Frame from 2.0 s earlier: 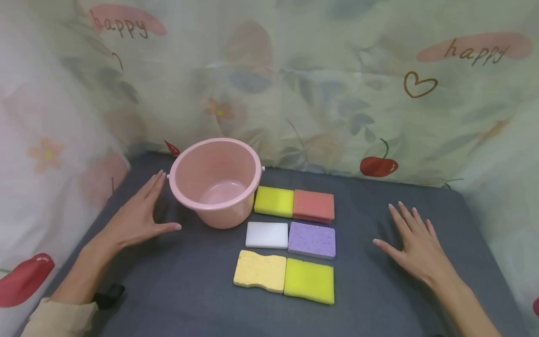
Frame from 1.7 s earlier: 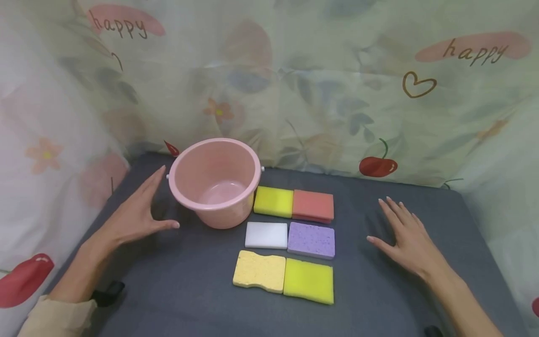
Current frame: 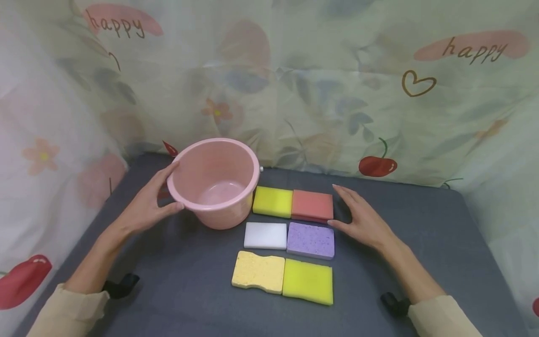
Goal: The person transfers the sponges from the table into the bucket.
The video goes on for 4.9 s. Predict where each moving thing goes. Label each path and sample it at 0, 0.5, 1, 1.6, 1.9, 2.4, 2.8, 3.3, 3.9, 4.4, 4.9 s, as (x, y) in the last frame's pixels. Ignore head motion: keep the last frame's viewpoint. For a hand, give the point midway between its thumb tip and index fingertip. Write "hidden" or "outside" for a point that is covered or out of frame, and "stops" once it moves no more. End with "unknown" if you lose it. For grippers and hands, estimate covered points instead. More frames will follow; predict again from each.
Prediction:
coral red sponge: (312, 206) (312, 206) (312, 205) (317, 200) (318, 195) (316, 187) (313, 180) (307, 172) (297, 163) (282, 154) (264, 152)
right hand: (329, 204) (319, 204) (318, 205) (322, 200) (325, 196) (323, 189) (320, 181) (316, 174) (305, 166) (291, 156) (273, 151)

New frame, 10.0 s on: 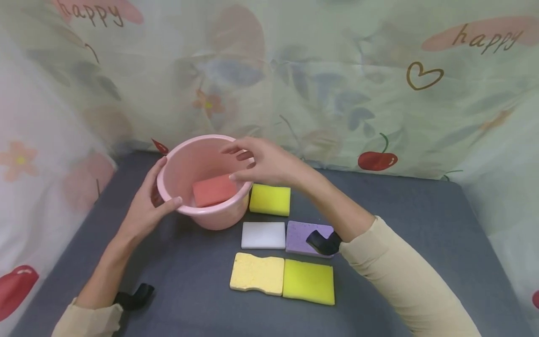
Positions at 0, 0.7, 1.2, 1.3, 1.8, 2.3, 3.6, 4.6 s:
purple sponge: (309, 238) (309, 238) (309, 238) (309, 238) (309, 238) (309, 238) (313, 231) (300, 203)
right hand: (228, 165) (272, 191) (298, 210) (302, 213) (312, 225) (316, 235) (315, 229) (305, 203)

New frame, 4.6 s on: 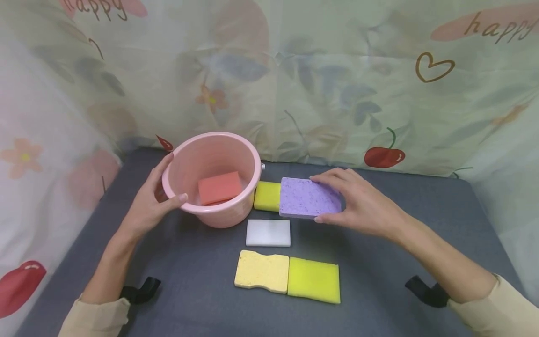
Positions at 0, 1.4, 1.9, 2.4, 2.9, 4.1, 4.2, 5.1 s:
purple sponge: (310, 198) (264, 166) (238, 162) (219, 162) (210, 172) (217, 201) stops
right hand: (312, 199) (268, 167) (244, 163) (227, 163) (219, 169) (217, 178) (218, 177) (242, 188)

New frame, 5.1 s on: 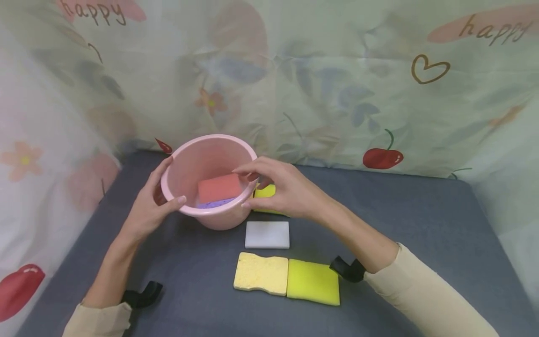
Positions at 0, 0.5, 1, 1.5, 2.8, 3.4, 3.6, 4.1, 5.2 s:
yellow-green sponge: (313, 282) (313, 282) (313, 282) (313, 282) (313, 282) (313, 274) (314, 266) (304, 237) (271, 192)
right hand: (241, 190) (262, 203) (283, 221) (300, 239) (305, 274) (305, 271) (305, 263) (294, 237) (264, 193)

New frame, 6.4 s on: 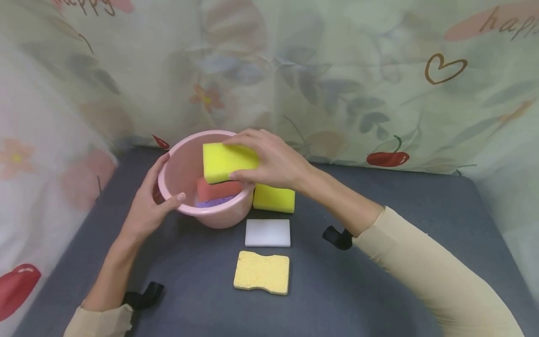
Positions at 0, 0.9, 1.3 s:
yellow-green sponge: (231, 162) (209, 164) (206, 166)
right hand: (229, 161) (210, 161) (208, 161)

